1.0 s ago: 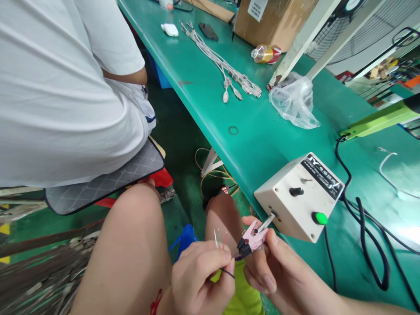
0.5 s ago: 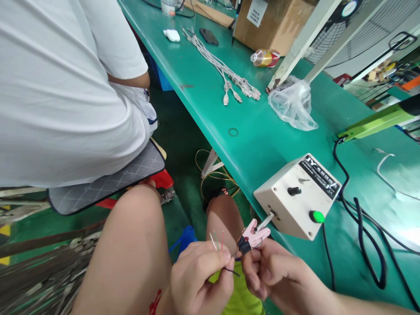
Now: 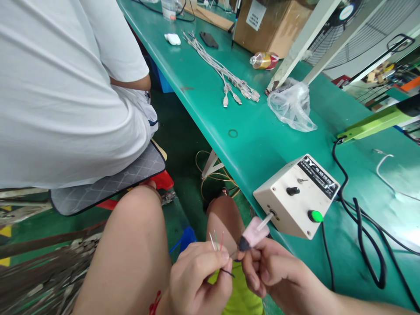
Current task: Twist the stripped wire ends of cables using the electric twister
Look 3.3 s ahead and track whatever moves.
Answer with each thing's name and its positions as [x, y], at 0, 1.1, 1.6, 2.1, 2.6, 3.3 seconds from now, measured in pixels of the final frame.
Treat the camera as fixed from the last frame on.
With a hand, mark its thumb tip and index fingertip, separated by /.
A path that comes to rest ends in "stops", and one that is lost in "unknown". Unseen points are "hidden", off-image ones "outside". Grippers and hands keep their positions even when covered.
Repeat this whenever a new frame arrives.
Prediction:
grey cable with stripped coloured wires: [222, 258] [232, 275] [223, 265] [224, 259] [224, 255] [219, 256]
left hand: [218, 257]/[227, 259] [226, 284]/[239, 296] [229, 270]/[235, 281] unknown
right hand: [264, 281]/[245, 266] [246, 280]/[244, 278] [263, 232]/[238, 230] [264, 227]/[241, 219] [263, 227]/[243, 220] [252, 267]/[234, 266]

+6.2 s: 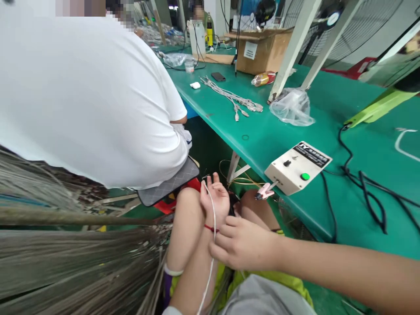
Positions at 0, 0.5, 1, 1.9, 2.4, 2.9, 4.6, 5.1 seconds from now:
grey cable with stripped coloured wires: hidden hidden [229, 257] [238, 218] [251, 215] [238, 203] [243, 223] [248, 216]
left hand: [210, 177]/[216, 180] [224, 185]/[230, 186] [195, 176]/[200, 179] [205, 182]/[203, 184] [210, 184]/[209, 186] [227, 188]/[227, 187] [240, 231]/[234, 237] [246, 221]/[248, 220]
right hand: [212, 247]/[212, 247] [167, 240]/[166, 241] [208, 314]/[214, 308] [222, 266]/[224, 260] [229, 247]/[233, 247] [224, 225]/[223, 222] [251, 211]/[245, 215] [251, 205]/[254, 217]

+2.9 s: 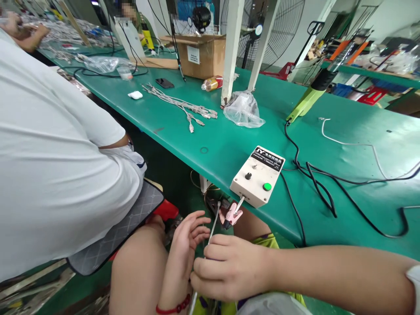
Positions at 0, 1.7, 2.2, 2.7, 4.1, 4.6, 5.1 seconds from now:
grey cable with stripped coloured wires: [210, 238] [217, 273] [221, 261] [212, 268] [217, 245] [216, 242] [216, 242]
left hand: [196, 216]/[198, 212] [217, 276]/[212, 288] [221, 266]/[223, 259] unknown
right hand: [196, 281]/[194, 276] [219, 268]/[214, 273] [219, 254]/[227, 267] [217, 274]/[213, 274] [239, 205]/[226, 211] stops

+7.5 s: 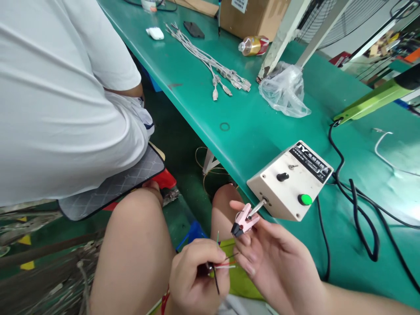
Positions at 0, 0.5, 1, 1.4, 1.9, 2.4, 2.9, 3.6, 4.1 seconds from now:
grey cable with stripped coloured wires: [218, 265] [217, 249] [220, 247] [223, 246] [222, 248] [225, 275] [222, 271] [220, 249] [221, 249]
left hand: [220, 255]/[222, 262] [215, 242]/[220, 244] [222, 241]/[224, 241] [219, 243]/[223, 244] [219, 246]/[221, 246] [227, 267]/[231, 271] [224, 261]/[227, 265] [218, 243]/[223, 246] [217, 243]/[222, 243]
right hand: [257, 216]/[235, 204] [257, 211]/[236, 209] [256, 215]/[233, 207] [247, 258]/[242, 258] [242, 252]/[233, 248] [238, 257]/[234, 257] [253, 229]/[235, 213] [255, 210]/[236, 209] [255, 257]/[231, 228]

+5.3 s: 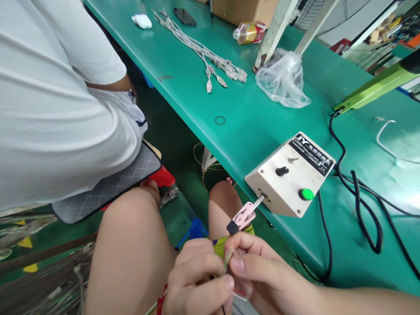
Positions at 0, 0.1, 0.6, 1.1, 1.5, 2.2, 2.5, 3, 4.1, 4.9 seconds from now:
grey cable with stripped coloured wires: [226, 266] [226, 265] [216, 263] [215, 251] [217, 249] [220, 246] [218, 246] [211, 257] [212, 257] [216, 242]
right hand: [232, 261]/[231, 262] [233, 261]/[232, 261] [251, 213]/[228, 209] [257, 208]/[231, 202] [255, 207]/[234, 208] [255, 226]/[225, 208] [248, 238]/[227, 226] [234, 248]/[223, 244] [245, 231]/[227, 207] [253, 207]/[235, 203]

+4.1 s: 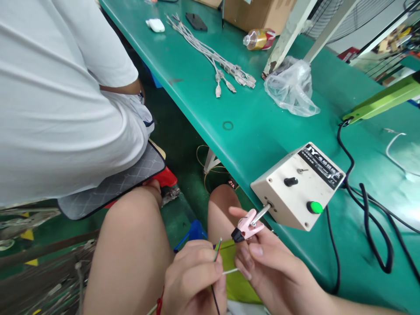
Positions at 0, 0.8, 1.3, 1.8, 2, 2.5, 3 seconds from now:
grey cable with stripped coloured wires: [218, 267] [220, 250] [222, 251] [215, 256] [211, 261] [215, 259] [216, 255]
left hand: [216, 270]/[222, 277] [216, 247]/[223, 250] [215, 247]/[225, 250] [209, 252]/[218, 257] [204, 257]/[212, 263] [210, 254]/[217, 260] [210, 252]/[217, 257]
right hand: [253, 242]/[233, 215] [260, 217]/[242, 211] [264, 221]/[240, 209] [249, 276]/[232, 261] [242, 266]/[225, 256] [259, 230]/[239, 211] [261, 218]/[238, 211]

